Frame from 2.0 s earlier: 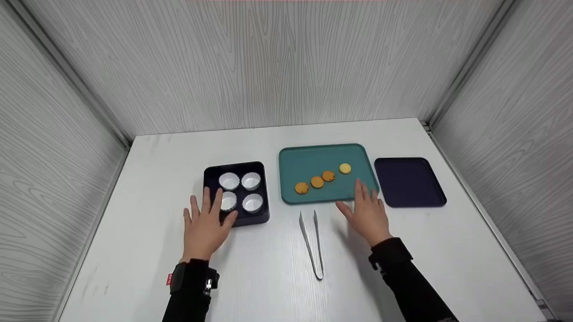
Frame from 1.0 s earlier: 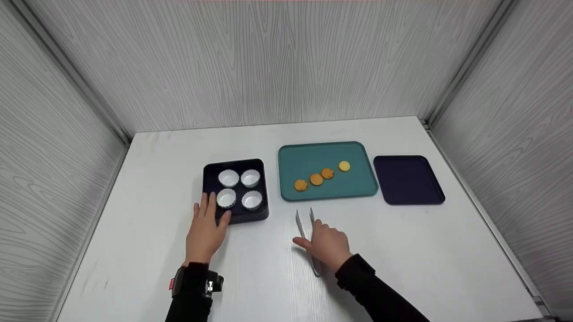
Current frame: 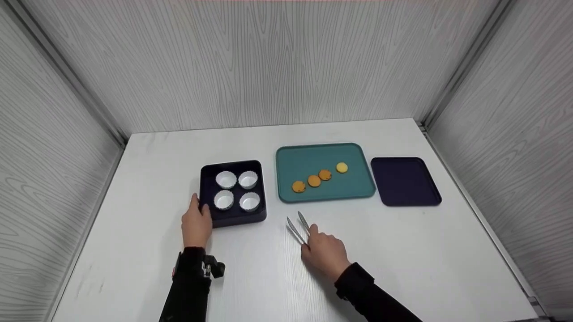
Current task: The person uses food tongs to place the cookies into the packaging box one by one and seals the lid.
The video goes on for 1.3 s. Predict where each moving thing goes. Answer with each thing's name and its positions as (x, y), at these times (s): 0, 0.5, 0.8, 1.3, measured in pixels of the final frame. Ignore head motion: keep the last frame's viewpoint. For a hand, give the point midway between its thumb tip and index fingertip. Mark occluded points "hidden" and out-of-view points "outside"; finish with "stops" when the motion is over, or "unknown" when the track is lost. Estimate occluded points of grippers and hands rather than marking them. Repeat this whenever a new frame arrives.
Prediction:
metal food tongs: (305, 238) (302, 235) (304, 229) (308, 221)
right hand: (306, 238) (305, 236) (307, 231) (311, 224)

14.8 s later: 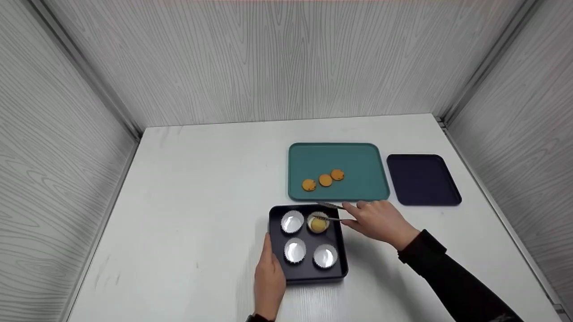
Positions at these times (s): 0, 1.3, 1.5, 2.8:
metal food tongs: (338, 213) (355, 184) stops
right hand: (340, 210) (358, 185) stops

